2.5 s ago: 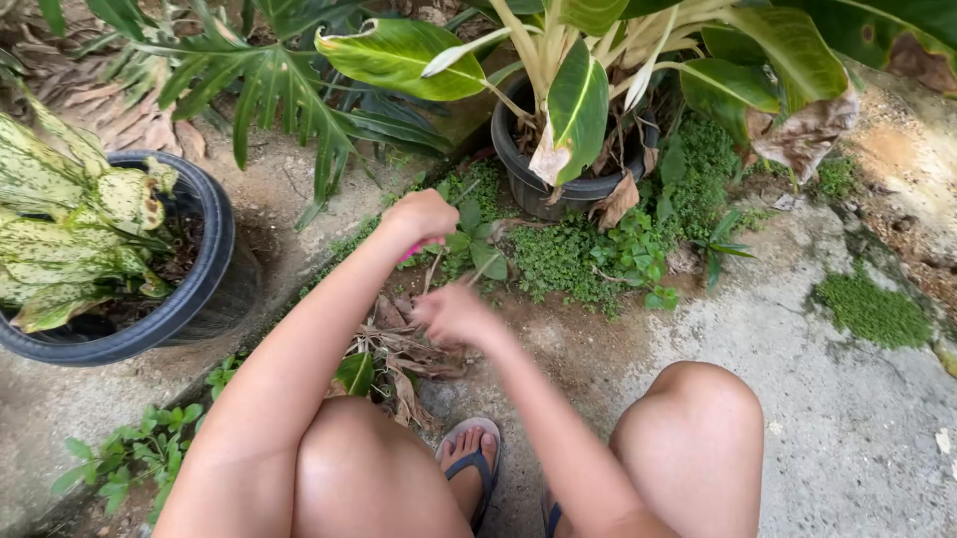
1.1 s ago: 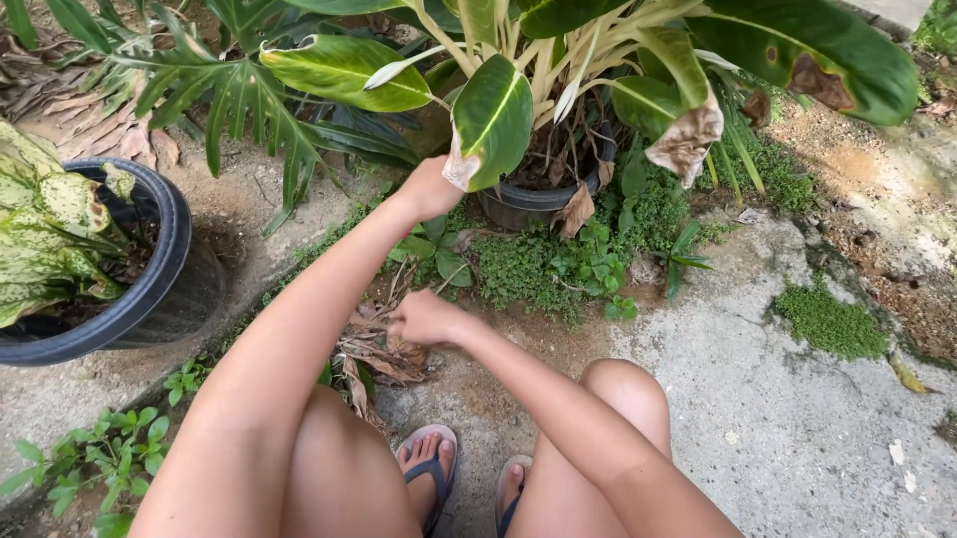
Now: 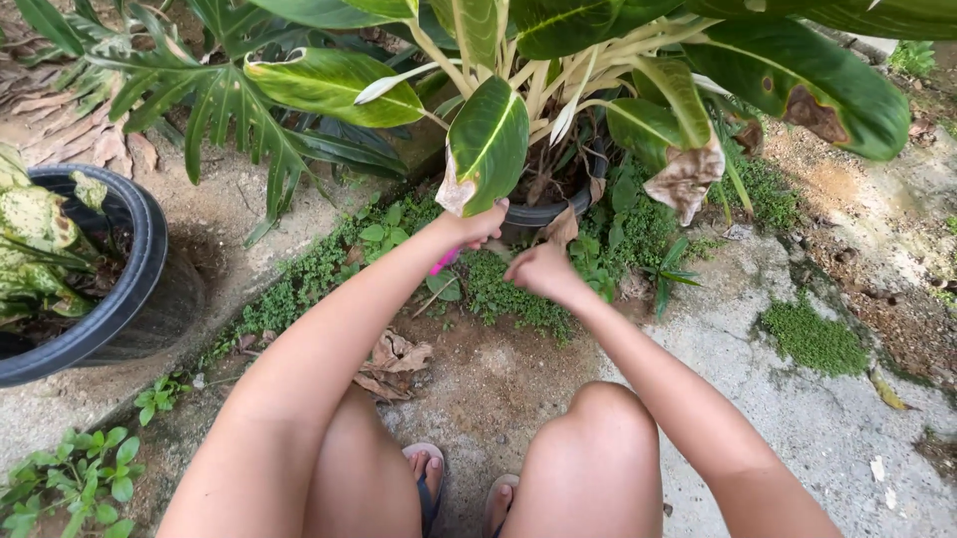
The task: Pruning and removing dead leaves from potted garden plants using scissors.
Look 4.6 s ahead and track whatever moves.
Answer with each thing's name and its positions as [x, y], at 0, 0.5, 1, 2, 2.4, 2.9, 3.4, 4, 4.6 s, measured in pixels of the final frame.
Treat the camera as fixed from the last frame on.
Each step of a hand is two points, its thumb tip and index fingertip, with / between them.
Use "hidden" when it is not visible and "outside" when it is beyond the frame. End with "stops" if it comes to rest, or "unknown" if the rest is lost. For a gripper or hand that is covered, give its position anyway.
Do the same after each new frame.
pink-handled scissors: [449, 257] [462, 272] [486, 269] [509, 261] [532, 260] [539, 251] [525, 256] [519, 254] [505, 251]
bunch of dried brown leaves: [561, 227] [550, 241] [544, 249] [563, 255] [572, 259] [506, 285] [549, 286] [535, 284] [504, 284]
left hand: [507, 202]/[502, 207] [518, 207]/[509, 165] [530, 227]/[511, 201] [550, 207]/[541, 224] [568, 218]/[570, 221] [569, 200]/[565, 214] [565, 212]/[559, 213] [568, 196]/[556, 198] [558, 194]/[551, 193]
right hand: [517, 279]/[505, 278] [539, 211]/[558, 225] [544, 189]/[549, 192] [605, 190]/[610, 184] [600, 160]/[598, 169] [600, 187]/[579, 186] [609, 124]/[616, 119] [691, 131]/[666, 129] [623, 144]/[606, 158]

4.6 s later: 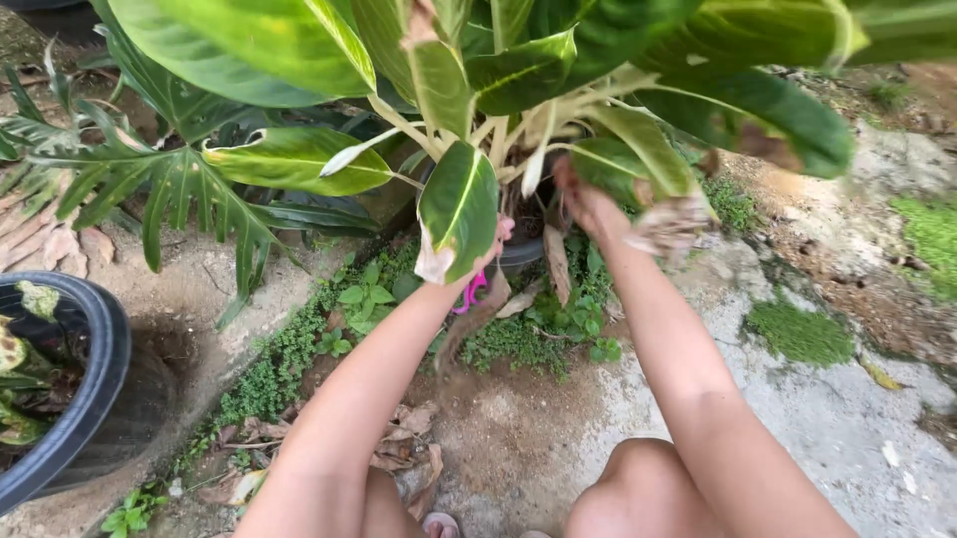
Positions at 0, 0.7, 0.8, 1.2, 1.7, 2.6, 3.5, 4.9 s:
pink-handled scissors: [473, 284] [473, 293] [479, 297] [488, 294] [498, 286] [504, 321] [303, 312] [396, 332]
bunch of dried brown leaves: [478, 314] [526, 303] [518, 316] [532, 311] [537, 316] [542, 364] [397, 440] [265, 302]
left hand: [513, 222]/[506, 222] [513, 227]/[507, 218] [496, 214]/[505, 212] [514, 221]/[514, 211] [523, 226]/[523, 238] [514, 262]/[520, 275] [373, 272]/[361, 278] [434, 302]/[423, 311]
right hand: [561, 169]/[549, 183] [520, 240]/[513, 245] [534, 228]/[523, 238] [543, 187]/[537, 186] [537, 245]/[526, 228] [590, 188]/[590, 196] [353, 379]/[350, 367] [516, 314]/[514, 311]

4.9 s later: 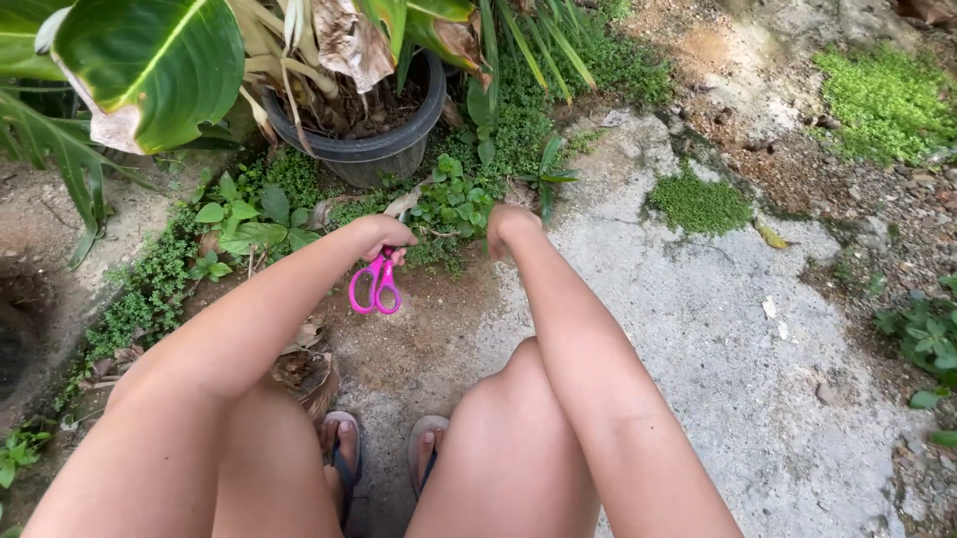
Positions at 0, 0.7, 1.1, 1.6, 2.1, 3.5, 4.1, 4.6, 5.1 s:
pink-handled scissors: [378, 275] [286, 255] [349, 274] [349, 266] [370, 259] [344, 275] [394, 187] [350, 164] [359, 150]
left hand: [417, 242]/[405, 252] [329, 227]/[314, 231] [353, 204]/[361, 206] [336, 197]/[343, 192] [354, 189]/[360, 187] [362, 189]/[369, 209] [439, 128]/[441, 114] [382, 110]/[392, 92] [383, 94]/[388, 78]
right hand: [507, 257]/[504, 251] [380, 152]/[377, 151] [361, 90]/[385, 95] [366, 123]/[362, 131] [397, 128]/[384, 101] [444, 167]/[447, 162] [444, 134]/[436, 121] [394, 100]/[411, 95] [354, 212]/[356, 222]

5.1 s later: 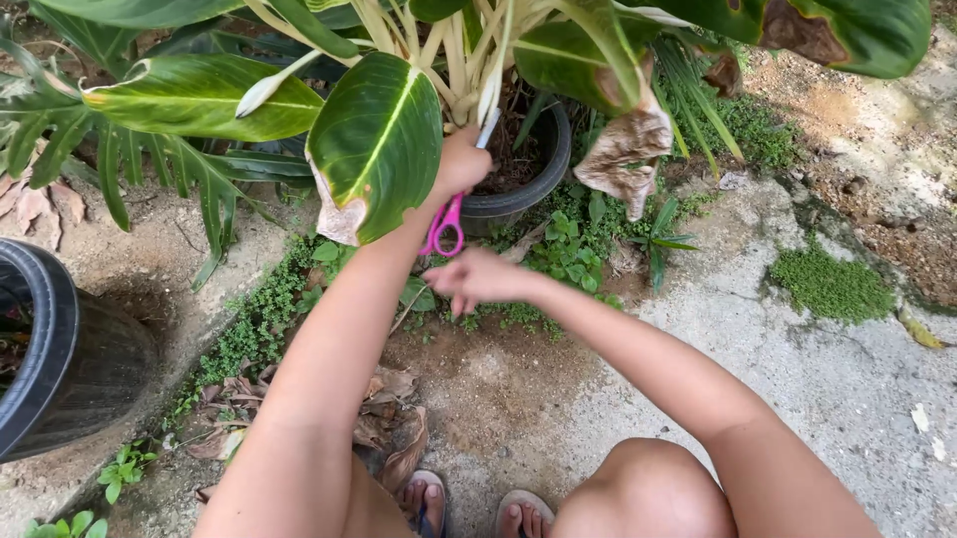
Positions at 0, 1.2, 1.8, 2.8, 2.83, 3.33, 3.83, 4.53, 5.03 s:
pink-handled scissors: [450, 218] [467, 231] [444, 281] [449, 286] [447, 284] [478, 287] [470, 281] [438, 284] [441, 273]
long dried brown leaf: hidden [466, 394] [488, 388] [488, 388] [488, 388] [488, 388] [488, 388] [488, 388] hidden
left hand: [480, 161]/[484, 142] [503, 192]/[505, 137] [479, 248]/[478, 250] [476, 238]/[473, 244] [474, 237]/[472, 242] [513, 233]/[511, 242] [509, 220]/[501, 217] [464, 236]/[462, 251] [409, 208]/[418, 206]
right hand: [444, 289]/[445, 299] [452, 346]/[421, 317] [553, 190]/[547, 197] [556, 186]/[554, 199] [558, 184]/[558, 202] [534, 136]/[526, 133] [538, 134]/[540, 136] [462, 311]/[460, 297] [427, 285]/[427, 273]

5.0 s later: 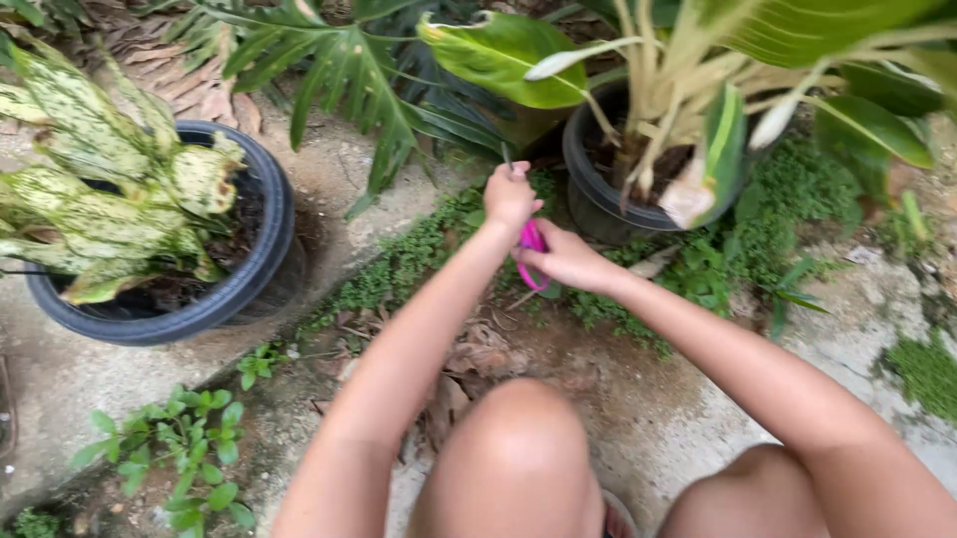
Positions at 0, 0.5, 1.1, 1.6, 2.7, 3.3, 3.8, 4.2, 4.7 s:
pink-handled scissors: [528, 242] [628, 133] [713, 139] [673, 168] [659, 175] [661, 176] [682, 169] [688, 166] [672, 183]
broad tan dead leaf: hidden hidden hidden hidden [604, 173] [545, 225] [483, 270] hidden hidden
left hand: [518, 166]/[526, 166] [544, 149]/[527, 149] [598, 155]/[599, 148] [637, 157]/[643, 145] [603, 142]/[602, 138] [544, 204]/[538, 207] [502, 247]/[488, 255] [575, 281]/[558, 276] [603, 161]/[603, 165]
right hand: [516, 251]/[517, 238] [610, 136]/[615, 146] [708, 108]/[689, 115] [673, 136]/[651, 143] [655, 146]/[632, 151] [657, 143]/[638, 150] [675, 134]/[660, 142] [682, 133]/[665, 142] [670, 151]/[652, 160]

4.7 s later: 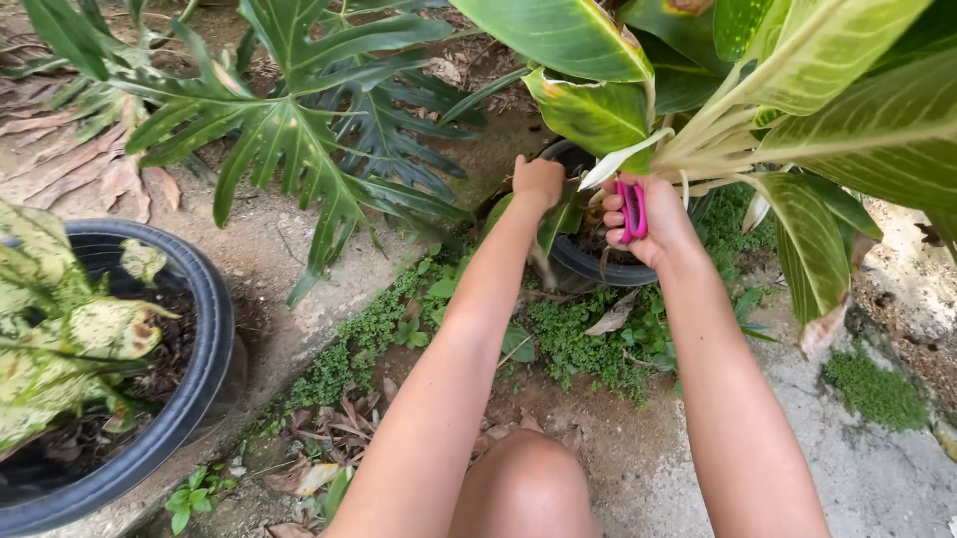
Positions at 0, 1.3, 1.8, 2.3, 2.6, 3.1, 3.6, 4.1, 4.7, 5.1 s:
pink-handled scissors: [631, 208] [632, 213] [647, 215] [649, 227] [650, 229] [654, 219] [623, 214] [620, 224] [660, 247] [737, 439]
thin dead leaf with stalk: hidden [443, 154] [419, 405] hidden hidden hidden hidden hidden hidden hidden
small withered tan leaf: [540, 262] [540, 262] [540, 262] [540, 262] [540, 262] [528, 303] hidden hidden hidden hidden
left hand: [557, 180]/[557, 183] [501, 177]/[499, 173] [504, 308]/[497, 284] [569, 191]/[573, 176] [596, 171]/[610, 153] [479, 255]/[475, 257] [558, 190]/[561, 181] [533, 181]/[532, 186] [445, 436]/[456, 433] [568, 405]/[565, 389]
right hand: [627, 176]/[610, 185] [625, 175]/[605, 187] [640, 178]/[623, 189] [639, 192]/[621, 203] [641, 189]/[620, 203] [643, 181]/[621, 192] [615, 181]/[589, 196] [609, 190]/[600, 203] [643, 213]/[618, 227] [715, 433]/[741, 454]

